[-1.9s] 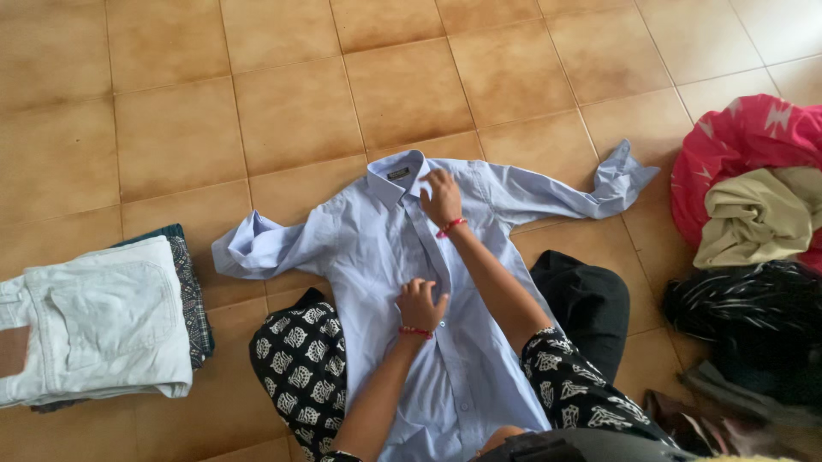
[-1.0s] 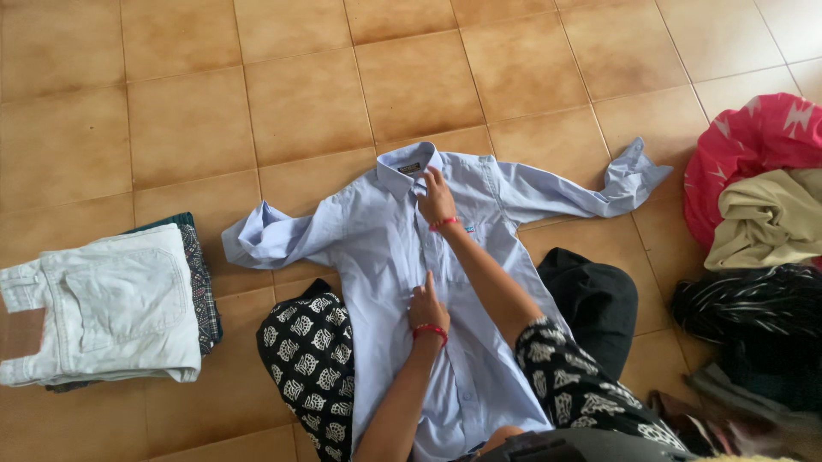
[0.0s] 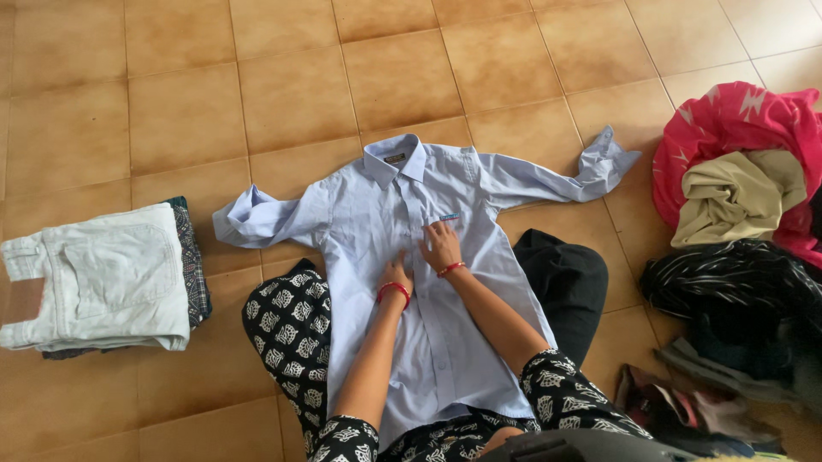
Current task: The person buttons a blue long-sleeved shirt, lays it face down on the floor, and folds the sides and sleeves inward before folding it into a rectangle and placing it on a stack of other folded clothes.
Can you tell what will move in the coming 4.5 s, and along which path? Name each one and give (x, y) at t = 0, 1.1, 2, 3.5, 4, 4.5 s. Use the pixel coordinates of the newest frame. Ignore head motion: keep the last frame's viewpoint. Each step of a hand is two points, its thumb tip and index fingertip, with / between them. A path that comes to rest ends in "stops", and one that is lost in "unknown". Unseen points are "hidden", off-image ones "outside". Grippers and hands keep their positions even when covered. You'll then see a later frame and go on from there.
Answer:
left hand: (411, 272)/(402, 249) (405, 251)/(401, 242) (406, 232)/(406, 237) stops

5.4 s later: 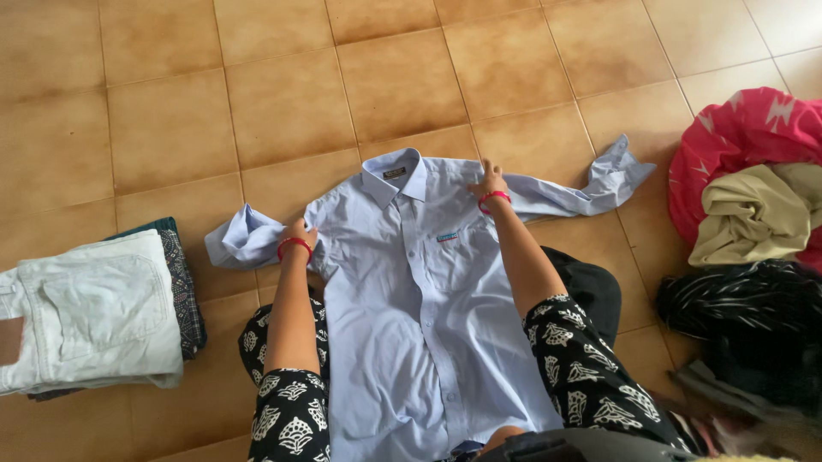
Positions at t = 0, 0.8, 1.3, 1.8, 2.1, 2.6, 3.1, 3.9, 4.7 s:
light blue long-sleeved shirt: (421, 293) (376, 155) (383, 168) (397, 167) (393, 165) (433, 167) (416, 177) (391, 202) (391, 182)
left hand: (317, 227)/(302, 221) (305, 243)/(276, 222) (378, 270)/(362, 274) (412, 280)/(407, 276) (368, 251)/(362, 244) (311, 253)/(279, 235) (254, 247)/(266, 237) (252, 110)/(225, 97) (299, 255)/(256, 252)
right hand: (470, 178)/(482, 157) (449, 199)/(454, 170) (490, 189)/(489, 179) (497, 218)/(516, 193) (458, 242)/(460, 231) (492, 245)/(511, 218) (489, 244)/(489, 236) (557, 127)/(565, 112) (487, 250)/(496, 253)

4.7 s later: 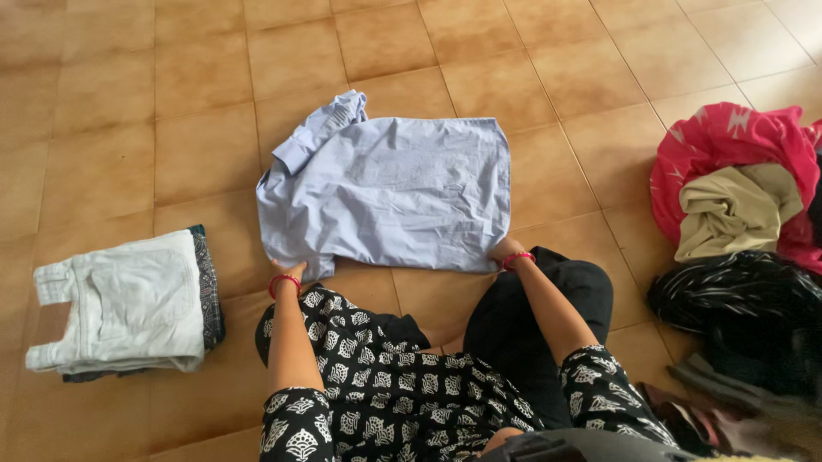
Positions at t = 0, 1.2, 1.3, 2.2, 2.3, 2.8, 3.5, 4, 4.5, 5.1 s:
light blue long-sleeved shirt: (392, 193) (388, 235) (385, 220) (400, 116) (403, 149) (410, 185) (410, 188) (419, 188) (415, 193) (402, 192)
left hand: (309, 259)/(271, 258) (256, 251)/(261, 250) (246, 246)/(254, 244) (286, 274)/(279, 260) (328, 291)/(309, 277) (361, 323)/(359, 293) (332, 250)/(335, 242) (319, 261)/(315, 275) (314, 275)/(297, 272) (339, 261)/(331, 249)
right hand: (483, 254)/(493, 258) (632, 168)/(617, 143) (615, 160)/(597, 142) (545, 134)/(541, 130) (535, 176)/(535, 178) (541, 211)/(556, 205) (551, 221)/(549, 214) (558, 217)/(557, 214) (557, 225)/(559, 224) (492, 235)/(484, 232)

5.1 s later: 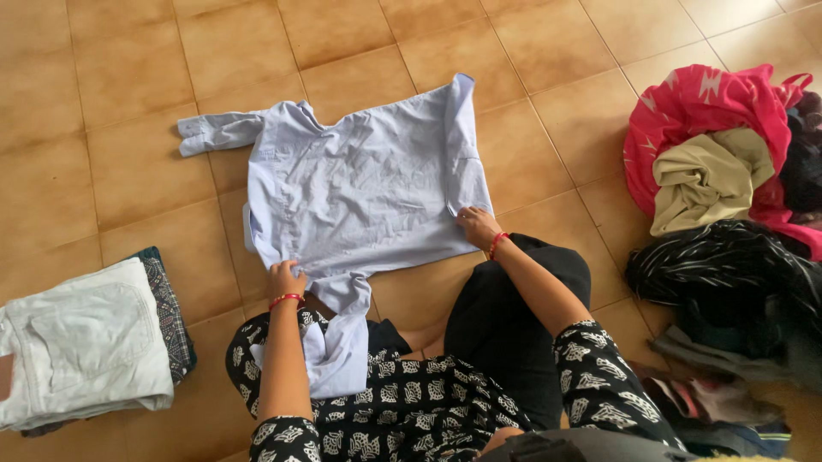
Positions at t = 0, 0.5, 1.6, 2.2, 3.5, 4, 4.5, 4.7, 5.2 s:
light blue long-sleeved shirt: (366, 186) (377, 185) (378, 183) (377, 180) (378, 187) (385, 189) (384, 192) stops
left hand: (306, 265)/(296, 253) (306, 269)/(295, 253) (282, 251)/(276, 235) (331, 262)/(301, 231) (255, 185)/(240, 179) (319, 202)/(308, 189) (309, 208)/(297, 190) (310, 207)/(297, 188) (354, 174)/(350, 158)
right hand: (465, 224)/(456, 222) (531, 196)/(530, 191) (446, 216)/(447, 192) (343, 248)/(343, 218) (494, 183)/(519, 164) (442, 180)/(446, 159) (381, 165)/(393, 136) (453, 137)/(474, 113) (458, 138)/(477, 117)

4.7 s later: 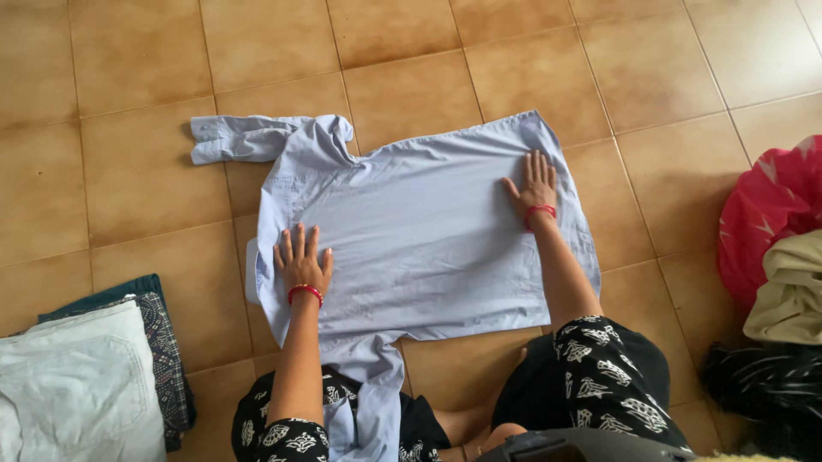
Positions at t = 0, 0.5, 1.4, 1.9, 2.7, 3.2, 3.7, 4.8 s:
left hand: (328, 251)/(315, 226) (381, 211)/(377, 191) (310, 201)/(305, 178) (297, 196)/(289, 171) (355, 278)/(336, 248) (334, 330)/(328, 311) (311, 305)/(311, 308) (295, 313)/(279, 303)
right hand: (502, 179)/(529, 152) (507, 180)/(531, 155) (360, 226)/(356, 198) (515, 144)/(543, 120) (561, 247)/(600, 217) (422, 435)/(397, 383) (387, 268)/(387, 230) (567, 241)/(574, 241)

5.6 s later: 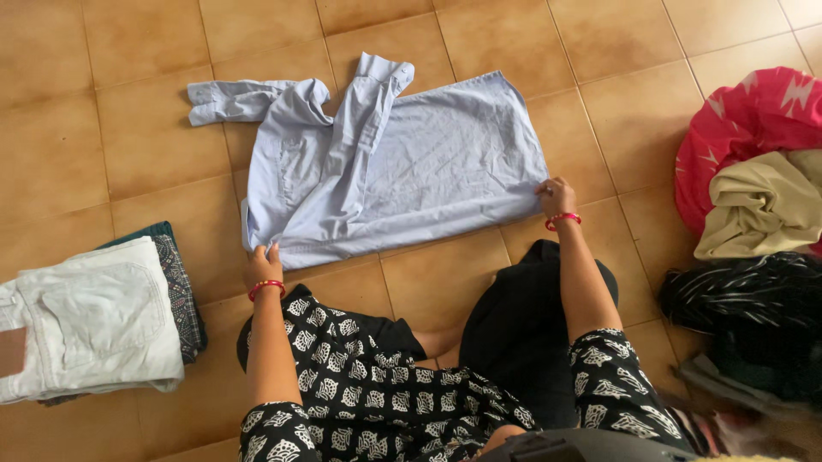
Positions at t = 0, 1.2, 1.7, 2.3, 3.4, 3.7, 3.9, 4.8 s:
light blue long-sleeved shirt: (389, 173) (390, 176) (388, 178) (388, 185) (389, 190) stops
left hand: (277, 241)/(267, 246) (281, 245)/(270, 246) (277, 243)/(268, 250) (280, 245)/(268, 257) (280, 265)/(271, 265) (279, 264)/(271, 266) (281, 265)/(268, 269) (293, 242)/(283, 241)
right hand: (544, 188)/(536, 186) (530, 181)/(542, 185) (531, 180)/(543, 182) (531, 186)/(548, 192) (532, 193)/(542, 192) (535, 196)/(547, 194) (537, 199)/(543, 197) (461, 187)/(463, 182)

